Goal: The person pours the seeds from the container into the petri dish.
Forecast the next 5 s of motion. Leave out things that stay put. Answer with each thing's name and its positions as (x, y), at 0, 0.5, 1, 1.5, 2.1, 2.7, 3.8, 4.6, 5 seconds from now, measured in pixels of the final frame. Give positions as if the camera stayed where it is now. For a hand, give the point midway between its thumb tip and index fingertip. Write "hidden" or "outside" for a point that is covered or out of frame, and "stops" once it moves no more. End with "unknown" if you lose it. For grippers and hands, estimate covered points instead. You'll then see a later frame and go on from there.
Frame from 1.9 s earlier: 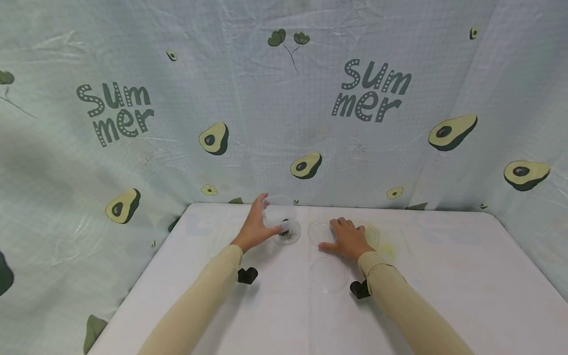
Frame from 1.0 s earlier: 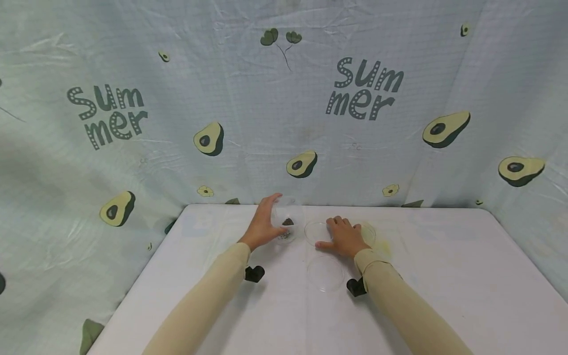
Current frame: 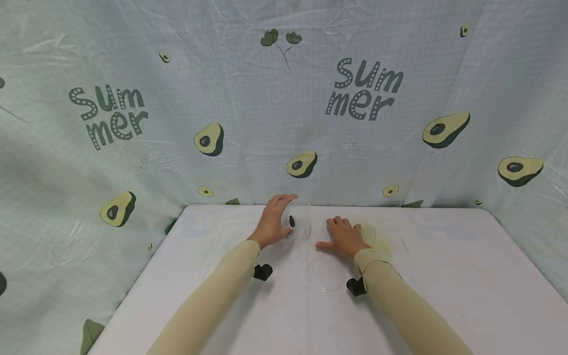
clear plastic cup: (296, 215) (301, 215) (306, 216) (308, 217) (311, 219) (313, 219) stops
left hand: (292, 213) (296, 213) (301, 213) (304, 215) (306, 215) (309, 216) (312, 216) stops

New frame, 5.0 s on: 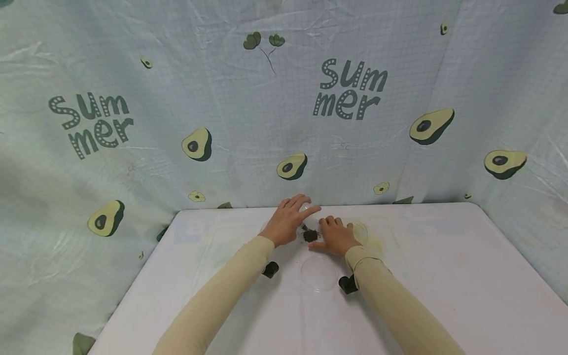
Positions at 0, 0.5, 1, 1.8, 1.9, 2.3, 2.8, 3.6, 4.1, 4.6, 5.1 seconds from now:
clear plastic cup: (308, 219) (306, 218) (302, 216) (293, 216) (292, 216) (287, 220) (280, 222) (267, 229) (260, 234) (252, 237) (248, 239)
left hand: (304, 217) (300, 214) (296, 212) (286, 216) (285, 217) (281, 220) (275, 223) (264, 228) (258, 232) (250, 236) (245, 238)
right hand: (311, 235) (311, 233) (309, 231) (309, 234) (308, 234) (308, 236) (308, 238) (310, 244) (310, 247) (312, 253) (311, 262)

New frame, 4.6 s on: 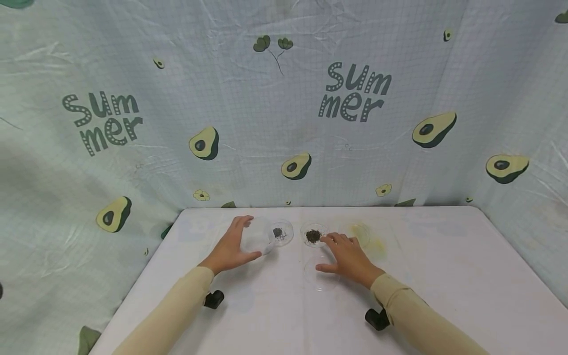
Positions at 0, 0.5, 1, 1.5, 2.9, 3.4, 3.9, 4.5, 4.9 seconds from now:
clear petri dish lid: (322, 273) (322, 273) (322, 273) (322, 273) (323, 249) (318, 240) (316, 234) stops
right hand: (314, 253) (314, 261) (313, 272) (313, 275) (315, 248) (310, 240) (308, 236) stops

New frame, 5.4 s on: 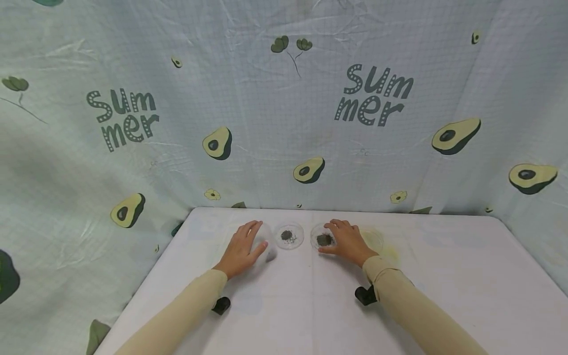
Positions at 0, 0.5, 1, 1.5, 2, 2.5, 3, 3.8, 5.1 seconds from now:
clear plastic cup: (260, 241) (260, 241) (260, 241) (261, 241) (261, 241) (259, 242) (259, 242) (260, 241) (270, 234)
right hand: (318, 238) (318, 238) (319, 236) (325, 235) (332, 236) (340, 236) (347, 236) (356, 238) (362, 238)

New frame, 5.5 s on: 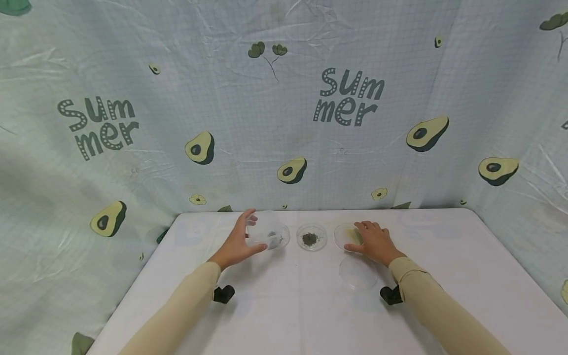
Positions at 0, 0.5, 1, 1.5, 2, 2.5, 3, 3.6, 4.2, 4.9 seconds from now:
clear plastic cup: (264, 230) (271, 227) (280, 224) (289, 223) (294, 222) (299, 221) (304, 220) (308, 219) (313, 218) (319, 218)
left hand: (258, 226) (265, 223) (273, 221) (283, 220) (288, 219) (293, 218) (297, 216) (300, 215) (305, 215) (313, 215)

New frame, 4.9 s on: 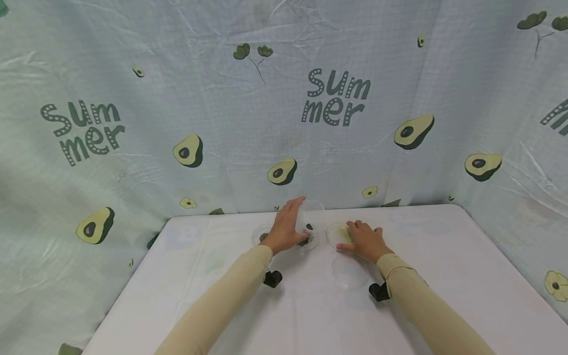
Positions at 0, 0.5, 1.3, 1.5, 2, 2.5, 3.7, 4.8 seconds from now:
clear plastic cup: (310, 218) (314, 219) (319, 221) (320, 221) (323, 222) (327, 223) (335, 224) (339, 226)
left hand: (304, 215) (309, 215) (317, 216) (318, 217) (321, 218) (323, 220) (332, 221) (338, 222)

